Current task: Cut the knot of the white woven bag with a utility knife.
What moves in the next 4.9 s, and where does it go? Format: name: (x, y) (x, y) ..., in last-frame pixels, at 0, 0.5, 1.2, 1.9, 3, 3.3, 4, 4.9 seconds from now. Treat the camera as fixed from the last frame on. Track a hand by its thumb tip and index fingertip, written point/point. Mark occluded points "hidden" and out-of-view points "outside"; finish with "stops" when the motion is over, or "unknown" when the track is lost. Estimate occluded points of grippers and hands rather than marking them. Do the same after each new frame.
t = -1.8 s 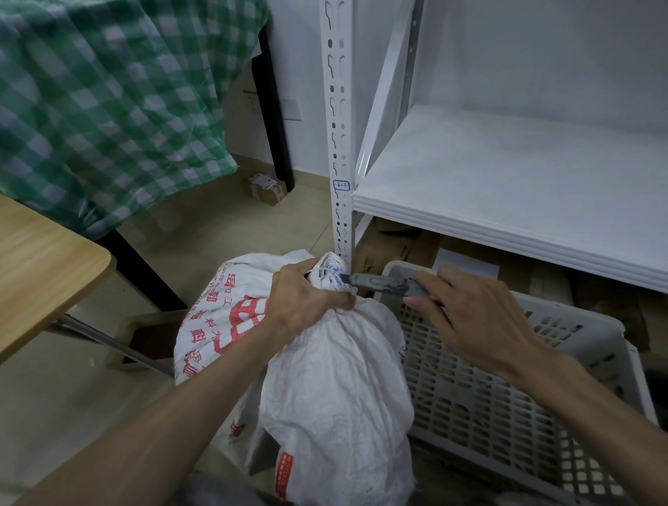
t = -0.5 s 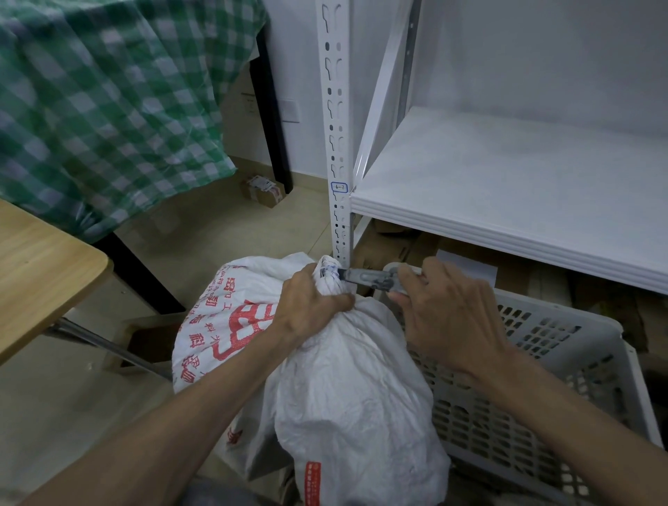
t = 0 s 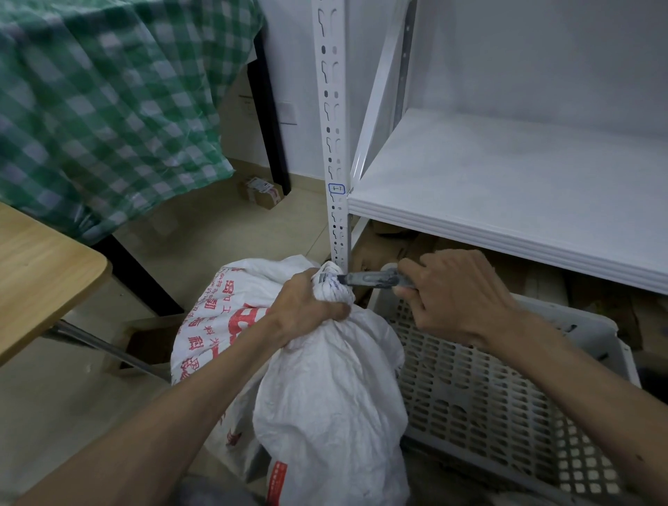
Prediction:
gray utility knife: (382, 279) (360, 293) (367, 293) (376, 293) (381, 295) (380, 296) (368, 282) (367, 287)
left hand: (350, 309)/(335, 287) (349, 302)/(332, 283) (350, 306)/(334, 285) (348, 304)/(333, 281) (329, 327)/(330, 292) (330, 326)/(330, 286) (332, 301)/(320, 281) (338, 307)/(326, 276)
right hand: (394, 279)/(406, 274) (370, 315)/(390, 325) (374, 311)/(394, 318) (387, 326)/(407, 325) (383, 300)/(408, 305) (383, 300)/(412, 307) (372, 291)/(395, 299) (367, 299)/(398, 309)

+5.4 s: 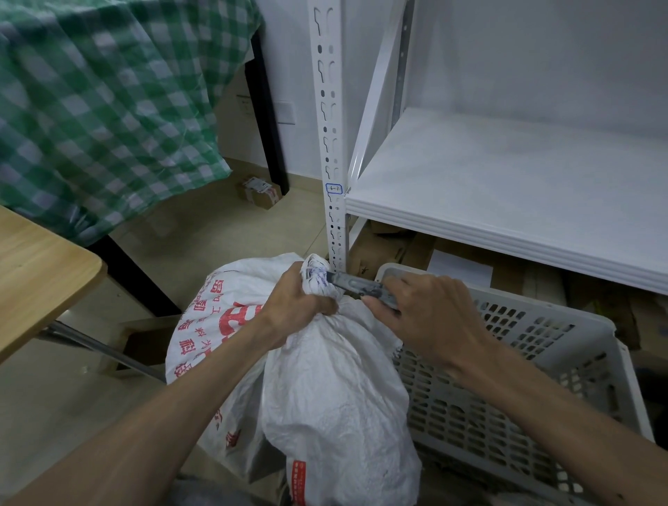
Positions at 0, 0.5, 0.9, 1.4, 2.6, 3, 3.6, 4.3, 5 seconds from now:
gray utility knife: (366, 288) (367, 289) (369, 287) (382, 268) (333, 255) (330, 262) (349, 274) (350, 292) (340, 285)
left hand: (335, 308)/(323, 274) (336, 308)/(324, 275) (337, 305)/(324, 274) (344, 311)/(327, 279) (344, 312)/(327, 278) (332, 304)/(329, 306) (321, 290)/(310, 286) (320, 289)/(310, 289) (326, 287)/(316, 285)
right hand: (365, 290)/(396, 308) (364, 295)/(395, 307) (369, 291)/(400, 307) (376, 273)/(401, 294) (329, 279)/(330, 288) (324, 287)/(327, 295) (348, 279)/(351, 294) (348, 298)/(356, 294) (348, 302)/(366, 301)

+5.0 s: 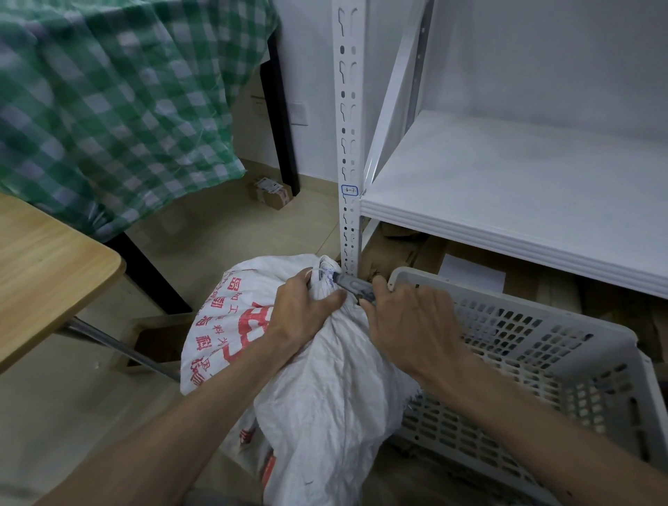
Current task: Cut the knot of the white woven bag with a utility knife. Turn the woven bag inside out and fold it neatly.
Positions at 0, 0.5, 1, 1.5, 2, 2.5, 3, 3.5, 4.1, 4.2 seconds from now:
white woven bag with red print: (300, 367) (297, 367) (300, 370) (306, 371) (319, 370) (311, 356) (311, 366) (299, 367) (307, 337) (309, 339)
gray utility knife: (359, 288) (380, 281) (386, 271) (363, 260) (373, 248) (386, 256) (413, 250) (402, 248) (523, 274) (550, 299)
left hand: (344, 289)/(333, 287) (342, 298)/(333, 297) (341, 298)/(333, 294) (346, 302)/(330, 281) (361, 318)/(349, 270) (352, 322)/(359, 292) (343, 346)/(357, 306) (331, 361)/(347, 332) (414, 321)/(394, 303) (422, 314)/(400, 294)
right hand: (367, 305)/(385, 305) (384, 284)/(395, 278) (379, 275)/(395, 287) (343, 283)/(351, 292) (364, 275)/(370, 283) (378, 281)/(395, 284) (410, 274)/(417, 279) (384, 268)/(386, 273) (505, 281)/(501, 311) (522, 305)/(521, 335)

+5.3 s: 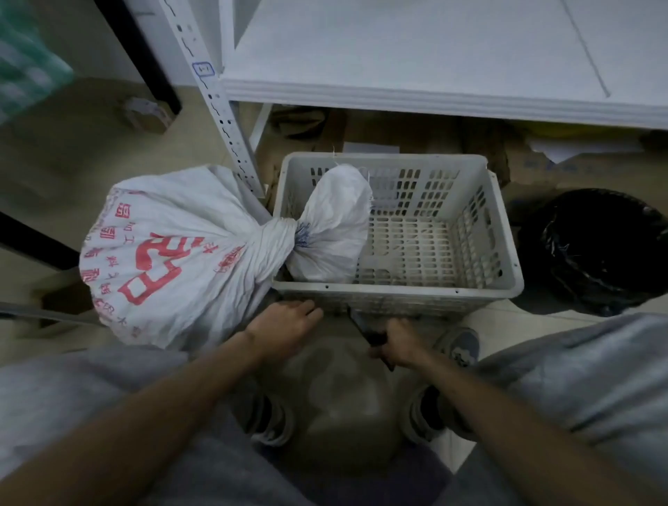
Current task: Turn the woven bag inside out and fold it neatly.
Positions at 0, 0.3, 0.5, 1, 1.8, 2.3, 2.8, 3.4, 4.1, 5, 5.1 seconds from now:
white woven bag with red print: (198, 256) (198, 256) (198, 256) (198, 256) (199, 262) (215, 261) (199, 269) (199, 271) (198, 263) (199, 258) (199, 257)
gray utility knife: (371, 337) (363, 346) (360, 349) (354, 346) (365, 353) stops
left hand: (292, 348)/(307, 321) (315, 334)/(313, 326) (322, 342)/(320, 334) (324, 337)/(321, 332) (191, 304)/(150, 242) (197, 233)/(194, 244) (263, 175)/(250, 183) (278, 155)/(276, 171) (268, 143)/(273, 149) (99, 158)/(78, 182) (52, 163)/(46, 196)
right hand: (370, 354)/(376, 348) (372, 351)/(376, 349) (373, 349)/(375, 351) (359, 339)/(365, 334) (212, 309)/(231, 301) (255, 260)/(258, 270) (231, 265)/(266, 264) (257, 252)/(308, 243) (293, 220)/(283, 238) (316, 184)/(327, 201) (315, 187)/(325, 203)

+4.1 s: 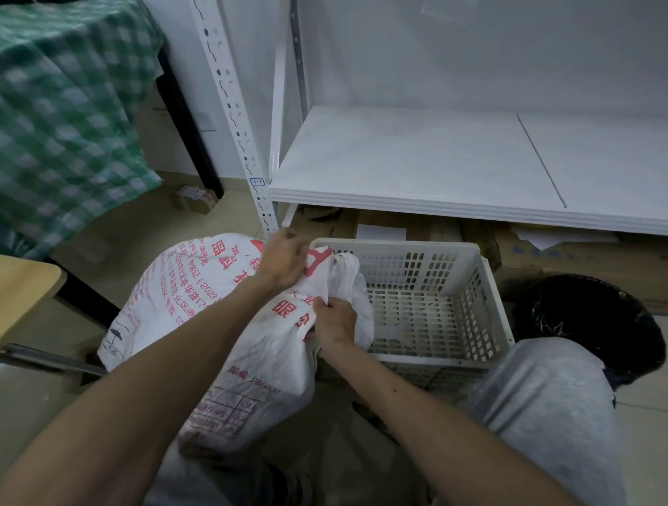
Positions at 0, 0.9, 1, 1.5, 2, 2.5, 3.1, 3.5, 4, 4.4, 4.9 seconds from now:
white woven bag with red print: (240, 329) (240, 325) (241, 324) (238, 330) (261, 311) (268, 303) (269, 305) (299, 288) (397, 280) (401, 276) (394, 274)
left hand: (307, 242)/(309, 244) (191, 254)/(170, 268) (161, 257)/(145, 277) (186, 279)/(179, 289) (259, 220)/(257, 229) (319, 206)/(314, 215) (337, 198)/(327, 205) (329, 221)/(311, 177) (360, 199)/(350, 194) (382, 181)/(364, 183) (380, 178)/(364, 171)
right hand: (321, 298)/(314, 313) (340, 271)/(348, 283) (339, 272)/(346, 284) (332, 266)/(338, 277) (329, 259)/(345, 264) (275, 311)/(310, 335) (326, 300)/(344, 312) (402, 221)/(423, 232) (474, 165)/(476, 167) (427, 291)/(436, 254) (386, 264)/(416, 262)

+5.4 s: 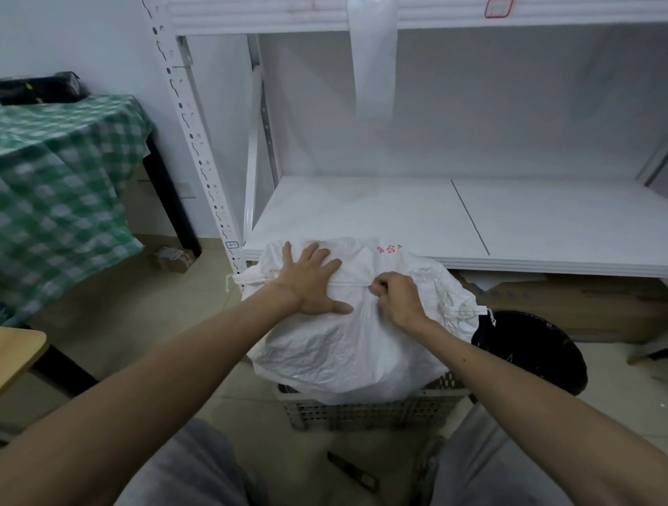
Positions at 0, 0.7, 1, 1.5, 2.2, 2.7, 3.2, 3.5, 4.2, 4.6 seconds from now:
white woven bag with red print: (355, 323) (395, 319) (385, 295) (378, 279) (373, 277) (382, 276) (378, 279) (380, 290) (362, 255) (367, 253)
left hand: (351, 307)/(337, 260) (373, 245)/(360, 249) (359, 202)/(350, 210) (366, 164)/(361, 171) (358, 165)/(356, 171) (372, 201)/(343, 189) (375, 217)/(354, 209) (332, 219)/(329, 224) (320, 160)/(311, 175) (319, 151)/(317, 163)
right hand: (381, 292)/(378, 301) (402, 227)/(396, 229) (398, 219)/(412, 206) (405, 171)/(417, 186) (399, 169)/(399, 180) (390, 158)/(397, 171) (357, 154)/(363, 160) (425, 242)/(422, 228) (450, 163)/(435, 169) (441, 151)/(432, 161)

